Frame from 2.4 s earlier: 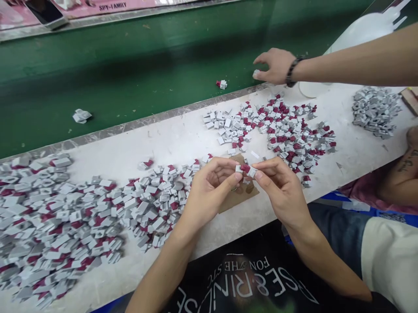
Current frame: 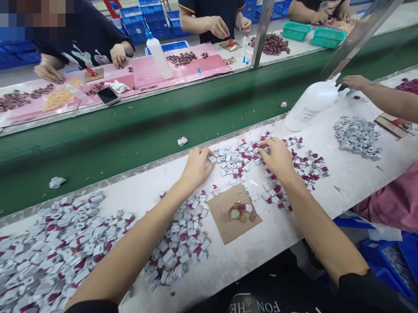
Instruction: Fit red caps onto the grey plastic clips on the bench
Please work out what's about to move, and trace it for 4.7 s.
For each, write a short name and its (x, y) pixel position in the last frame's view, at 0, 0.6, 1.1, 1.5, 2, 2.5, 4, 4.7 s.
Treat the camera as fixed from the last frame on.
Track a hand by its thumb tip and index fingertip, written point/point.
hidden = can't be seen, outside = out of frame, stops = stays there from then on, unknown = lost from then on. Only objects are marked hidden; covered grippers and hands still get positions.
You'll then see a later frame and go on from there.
grey plastic clip: hidden hidden (232, 192) (216, 198) (221, 199) (241, 195) (205, 139) (200, 133)
grey clip with red cap: hidden (262, 187) (253, 205) (240, 214) (241, 211) (250, 197) (204, 140) (200, 133)
grey clip with red cap: (283, 104) (283, 104) (283, 104) (283, 104) (283, 104) (283, 104) (231, 127) (257, 199)
left hand: (211, 163)/(213, 158) (210, 169)/(213, 167) (230, 192)/(231, 188) (220, 197)/(224, 193) (225, 192)/(226, 194) (245, 192)/(243, 187) (206, 144)/(199, 141) (200, 138)/(193, 134)
right hand: (261, 148)/(257, 147) (259, 184)/(259, 186) (252, 206)/(251, 202) (247, 217)/(240, 215) (248, 211)/(246, 206) (253, 193)/(253, 188) (228, 129)/(226, 128) (256, 201)/(256, 197)

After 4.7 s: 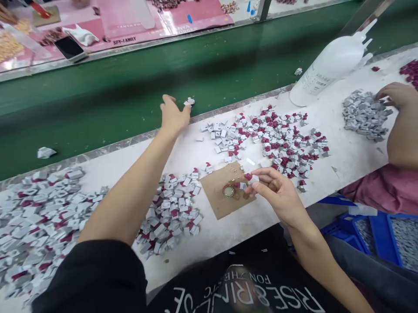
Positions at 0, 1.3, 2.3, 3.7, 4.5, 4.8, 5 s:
grey plastic clip: (189, 102) (54, 117) stops
grey clip with red cap: (189, 102) (54, 117) stops
grey clip with red cap: (251, 178) (232, 196) (241, 181) (194, 93) (168, 96) stops
grey plastic clip: hidden (202, 174) (227, 178) (193, 91) (168, 96) stops
grey clip with red cap: (298, 71) (298, 71) (298, 71) (298, 71) (220, 93) (214, 95) (210, 101)
grey clip with red cap: hidden hidden hidden hidden (269, 154) (267, 159) (267, 163)
left hand: (190, 109)/(182, 104) (216, 173)/(209, 166) (237, 179)/(234, 172) (197, 107)/(193, 105) (214, 101)/(219, 97) (211, 105)/(214, 99) (208, 109)/(212, 102)
right hand: (251, 179)/(251, 176) (238, 195)/(236, 193) (248, 177)/(247, 177) (253, 169)/(248, 169) (266, 155)/(270, 156) (262, 160)/(267, 162) (264, 164)/(265, 162)

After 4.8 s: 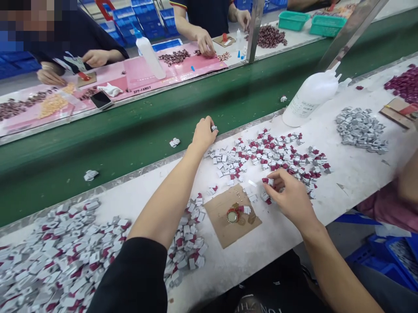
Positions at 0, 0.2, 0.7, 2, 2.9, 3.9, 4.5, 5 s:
grey clip with red cap: (214, 128) (211, 134) (233, 170) hidden hidden hidden hidden hidden
grey clip with red cap: (268, 181) (270, 184) (235, 182) (248, 214) (234, 222) (240, 217) (238, 213) (225, 204)
grey plastic clip: hidden hidden hidden (202, 169) (207, 213) (221, 214) (228, 212) (218, 202)
left hand: (214, 133)/(216, 128) (211, 137)/(214, 131) (236, 173)/(236, 165) (206, 167)/(205, 164) (220, 211)/(214, 203) (233, 207)/(232, 200) (240, 208)/(240, 200) (229, 198)/(232, 194)
right hand: (264, 182)/(269, 184) (267, 185)/(268, 183) (239, 174)/(241, 167) (250, 214)/(248, 206) (243, 219)/(238, 223) (248, 207)/(251, 203) (247, 206)/(247, 203) (232, 199)/(232, 195)

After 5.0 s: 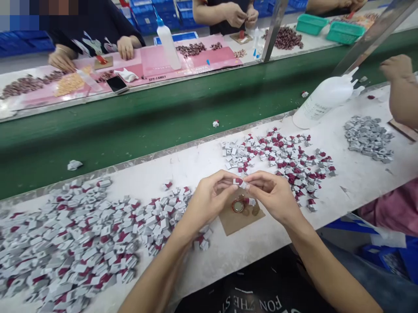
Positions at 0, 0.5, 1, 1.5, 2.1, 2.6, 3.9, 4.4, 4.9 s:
grey clip with red cap: (242, 183) (196, 139) (179, 143) (162, 128) (84, 153) stops
grey plastic clip: (236, 182) (194, 138) (179, 143) (162, 128) (84, 153) stops
grey clip with red cap: (216, 123) (205, 126) (231, 130) (264, 157) (275, 169) (248, 205) (260, 189) (256, 191) (248, 168)
grey plastic clip: hidden hidden hidden hidden (221, 139) (225, 193) (249, 188) (249, 188) (242, 167)
left hand: (239, 186)/(241, 183) (201, 152)/(199, 150) (186, 154)/(185, 151) (165, 132)/(156, 135) (225, 145)/(216, 143) (232, 196)/(228, 191) (255, 191)/(252, 185) (254, 193)/(252, 189) (247, 177)/(243, 170)
right hand: (242, 186)/(241, 183) (209, 129)/(209, 128) (230, 137)/(225, 134) (258, 165)/(263, 161) (271, 173)/(269, 174) (249, 210)/(244, 210) (262, 189)/(262, 185) (254, 195)/(254, 190) (242, 175)/(243, 172)

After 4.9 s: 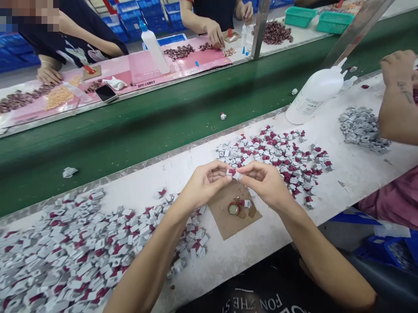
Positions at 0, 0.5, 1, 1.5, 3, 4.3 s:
grey clip with red cap: (235, 174) (197, 135) (173, 132) (68, 183) stops
grey plastic clip: (229, 172) (197, 135) (173, 132) (68, 183) stops
grey clip with red cap: (223, 116) (239, 133) (254, 150) (263, 182) (238, 215) (245, 195)
grey plastic clip: hidden hidden hidden (217, 148) (219, 198) (238, 193)
left hand: (238, 181)/(235, 174) (201, 141)/(194, 140) (178, 138)/(171, 134) (214, 153)/(214, 149) (225, 200)/(222, 194) (247, 197)/(246, 192)
right hand: (233, 179)/(235, 175) (209, 120)/(209, 117) (249, 155)/(249, 153) (260, 184)/(263, 181) (246, 212)/(240, 215) (245, 197)/(243, 192)

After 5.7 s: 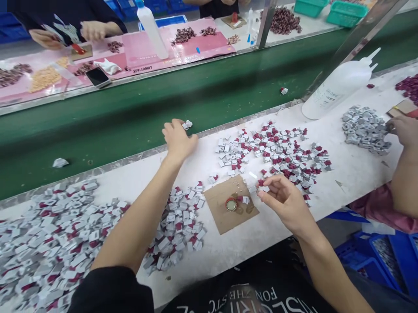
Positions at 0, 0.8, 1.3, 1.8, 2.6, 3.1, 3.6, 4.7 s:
grey clip with red cap: (187, 125) (140, 167) stops
grey plastic clip: (187, 125) (140, 167) stops
grey clip with red cap: (263, 186) (251, 205) (242, 207) (239, 206) (252, 196) (246, 200) (238, 206) (253, 192)
grey plastic clip: hidden (217, 151) (212, 187) (219, 195) (205, 182) (217, 183) (213, 189) (240, 191)
left hand: (197, 141)/(189, 127) (216, 157)/(218, 151) (219, 190)/(221, 186) (224, 197)/(223, 191) (213, 182)/(210, 175) (224, 183)/(223, 176) (219, 194)/(216, 186) (246, 196)/(244, 188)
right hand: (258, 190)/(264, 187) (252, 205)/(251, 201) (248, 210)/(242, 209) (246, 208)/(238, 210) (255, 198)/(253, 193) (248, 200)/(246, 197) (244, 208)/(232, 209) (255, 194)/(256, 187)

